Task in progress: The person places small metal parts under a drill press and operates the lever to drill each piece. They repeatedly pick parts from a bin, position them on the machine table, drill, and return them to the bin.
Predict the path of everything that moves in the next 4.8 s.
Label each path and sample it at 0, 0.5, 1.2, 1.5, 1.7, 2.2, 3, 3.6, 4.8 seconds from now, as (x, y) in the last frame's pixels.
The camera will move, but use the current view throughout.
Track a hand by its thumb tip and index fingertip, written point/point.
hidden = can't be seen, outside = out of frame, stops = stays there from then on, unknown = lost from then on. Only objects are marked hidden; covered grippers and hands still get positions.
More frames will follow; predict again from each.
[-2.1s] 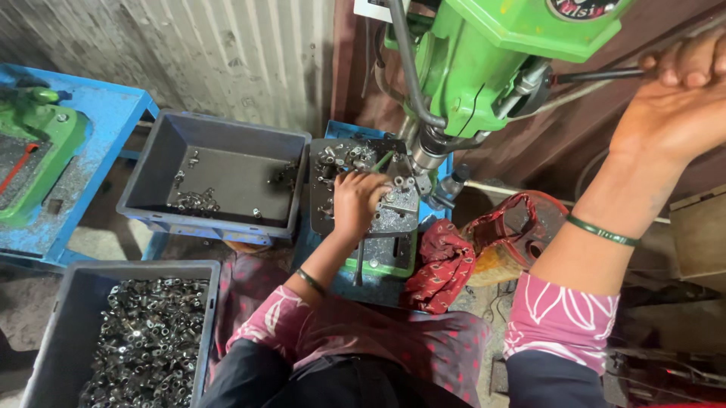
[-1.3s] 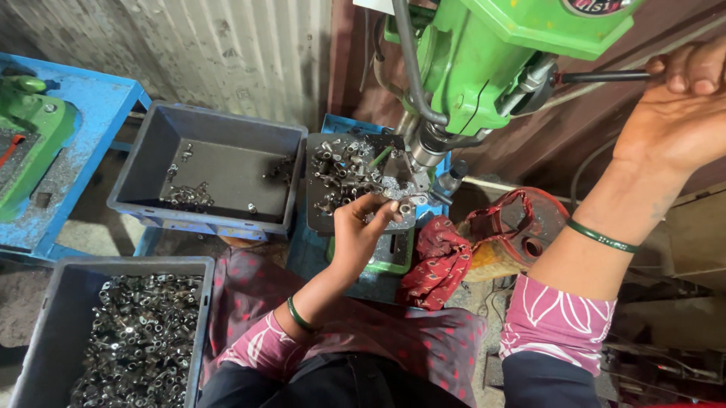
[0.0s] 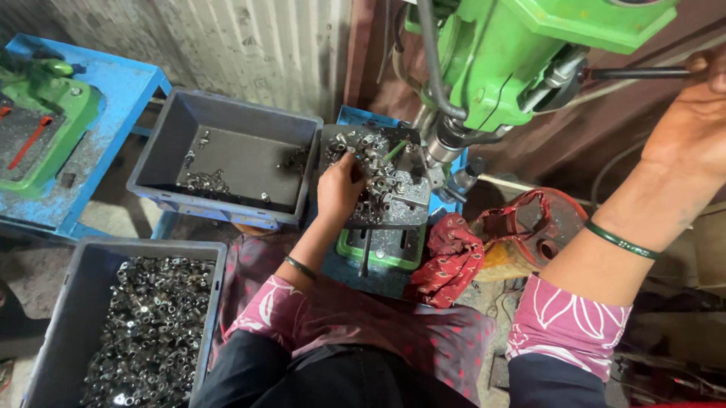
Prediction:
black drill press feed lever: (658, 73) (661, 73) (630, 161) (635, 155) (673, 82) (670, 65) (629, 160) (670, 73) (667, 75)
small metal ring part: (356, 165) (413, 170) (416, 170) (418, 167) (417, 166) (417, 170) (415, 167) hidden hidden
left hand: (367, 181)/(354, 164) (420, 173)/(413, 163) (416, 175)/(409, 163) (412, 174)/(409, 163) (411, 162)/(406, 163) (410, 175)/(405, 166) (405, 181)/(407, 154) (386, 156)/(384, 152) (418, 166)/(409, 156)
right hand: outside outside outside/(657, 211) outside/(668, 203) outside outside outside/(656, 209) outside outside

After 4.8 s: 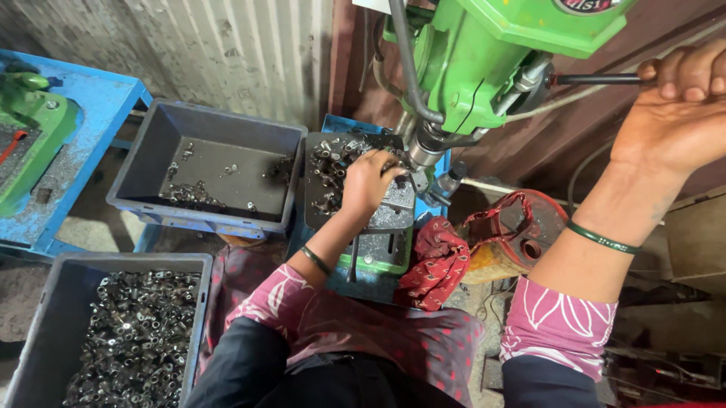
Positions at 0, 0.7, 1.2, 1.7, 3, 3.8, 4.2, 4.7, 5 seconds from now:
black drill press feed lever: (631, 79) (631, 121) (597, 161) (644, 108) (603, 158) (636, 75) (638, 81) (637, 82) (639, 101)
small metal ring part: (400, 170) (401, 172) (402, 173) (402, 172) (399, 169) (258, 145) hidden hidden hidden
small metal ring part: hidden hidden hidden hidden hidden hidden (362, 195) (400, 170) (402, 169)
left hand: (403, 171)/(394, 162) (399, 176)/(394, 169) (399, 176)/(394, 170) (397, 168)/(389, 173) (386, 185)/(393, 160) (317, 160)/(299, 141) (374, 209)/(368, 196) (399, 177)/(395, 165) (402, 175)/(394, 165)
right hand: outside/(699, 108) outside/(663, 170) (681, 214)/(620, 205) outside/(689, 137) (690, 209)/(625, 200) outside/(699, 104) outside/(696, 115) outside/(695, 115) outside/(684, 139)

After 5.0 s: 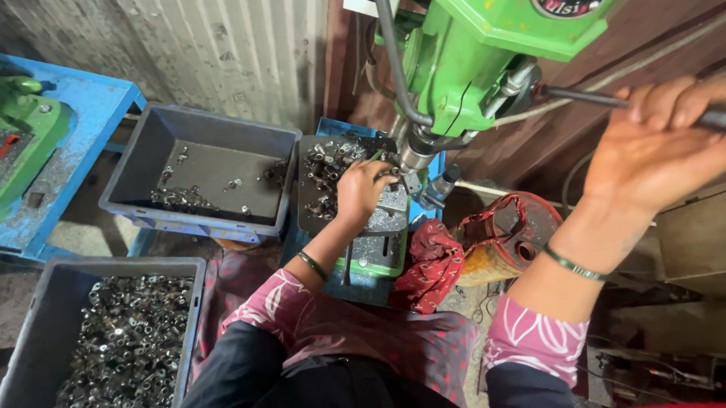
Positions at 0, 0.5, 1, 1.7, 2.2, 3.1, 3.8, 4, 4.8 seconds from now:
black drill press feed lever: (627, 104) (588, 163) (623, 88) (621, 76) (613, 126) (614, 107) (621, 77) stops
small metal ring part: hidden hidden hidden hidden hidden hidden hidden (352, 169) (394, 175)
left hand: (396, 178)/(388, 167) (394, 181)/(387, 173) (388, 168)/(382, 172) (382, 180)/(378, 173) (384, 197)/(385, 165) (384, 179)/(379, 167) (368, 187)/(352, 176) (368, 188)/(354, 172) (395, 184)/(392, 164)
right hand: outside/(672, 142) (680, 216)/(615, 204) outside/(680, 115) outside/(683, 99) (714, 171)/(642, 171) (718, 130)/(661, 145) (708, 73)/(683, 102) (713, 76)/(683, 104) outside/(681, 107)

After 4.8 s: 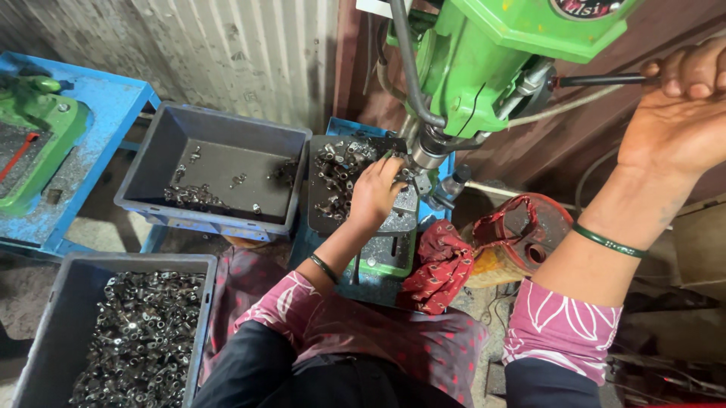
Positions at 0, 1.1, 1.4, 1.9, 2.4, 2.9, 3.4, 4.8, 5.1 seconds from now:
black drill press feed lever: (633, 79) (606, 165) (616, 157) (641, 79) (637, 80) (607, 160) (606, 155) (632, 78) (635, 78)
small metal ring part: hidden hidden hidden hidden hidden hidden hidden (361, 195) (378, 183)
left hand: (405, 185)/(401, 164) (396, 189)/(398, 164) (376, 191)/(381, 162) (392, 176)/(384, 177) (398, 184)/(397, 174) (395, 188)/(398, 164) (390, 180)/(399, 162) (360, 216)/(365, 206) (386, 193)/(381, 177)
right hand: outside/(701, 108) (700, 223)/(633, 210) (713, 211)/(645, 199) outside/(715, 102) outside/(708, 106) (700, 217)/(632, 205) (691, 208)/(628, 202) (721, 84)/(695, 114) outside/(702, 111)

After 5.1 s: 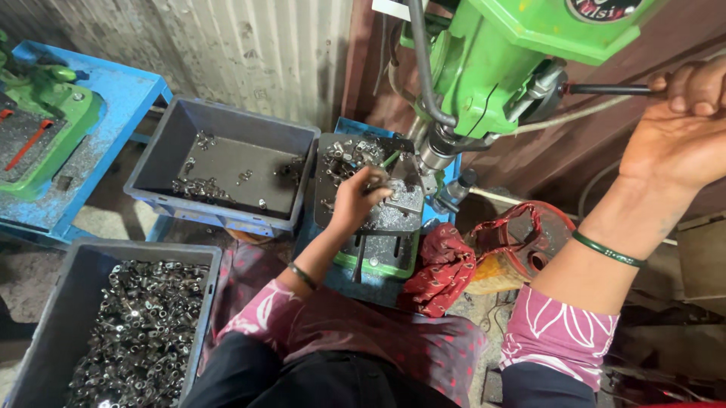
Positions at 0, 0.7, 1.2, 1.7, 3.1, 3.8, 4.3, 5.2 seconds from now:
black drill press feed lever: (644, 90) (645, 89) (645, 90) (637, 149) (650, 83) (624, 159) (615, 171) (652, 76)
small metal ring part: (383, 184) (410, 177) (410, 176) (411, 177) (411, 179) (413, 175) (412, 176) hidden
left hand: (392, 194)/(386, 178) (409, 184)/(402, 173) (409, 181)/(404, 170) (412, 181)/(407, 170) (404, 183)/(397, 175) (407, 179)/(405, 171) (408, 180)/(405, 172) (356, 182)/(356, 167)
right hand: outside/(710, 124) outside/(715, 119) outside/(710, 123) outside/(666, 189) outside/(725, 103) outside/(657, 202) (700, 227)/(637, 218) outside

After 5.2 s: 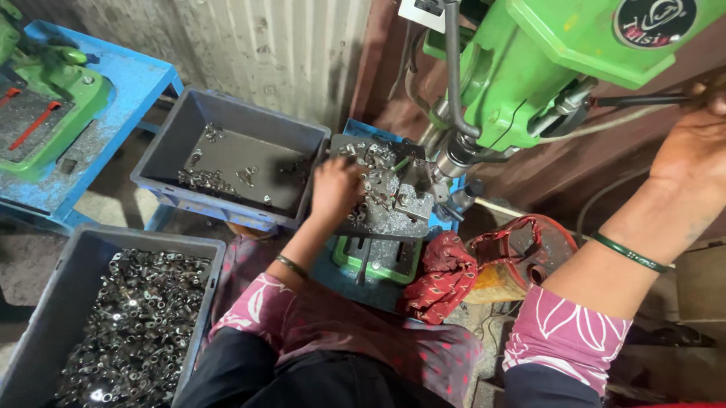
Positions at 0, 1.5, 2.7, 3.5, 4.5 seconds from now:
black drill press feed lever: (664, 100) (658, 106) (623, 186) (664, 114) (622, 187)
left hand: (362, 184)/(363, 170) (419, 186)/(413, 173) (411, 183)/(412, 179) (407, 185)/(404, 176) (408, 205)/(412, 173)
right hand: outside outside (704, 249)/(643, 233) outside (702, 251)/(641, 233)

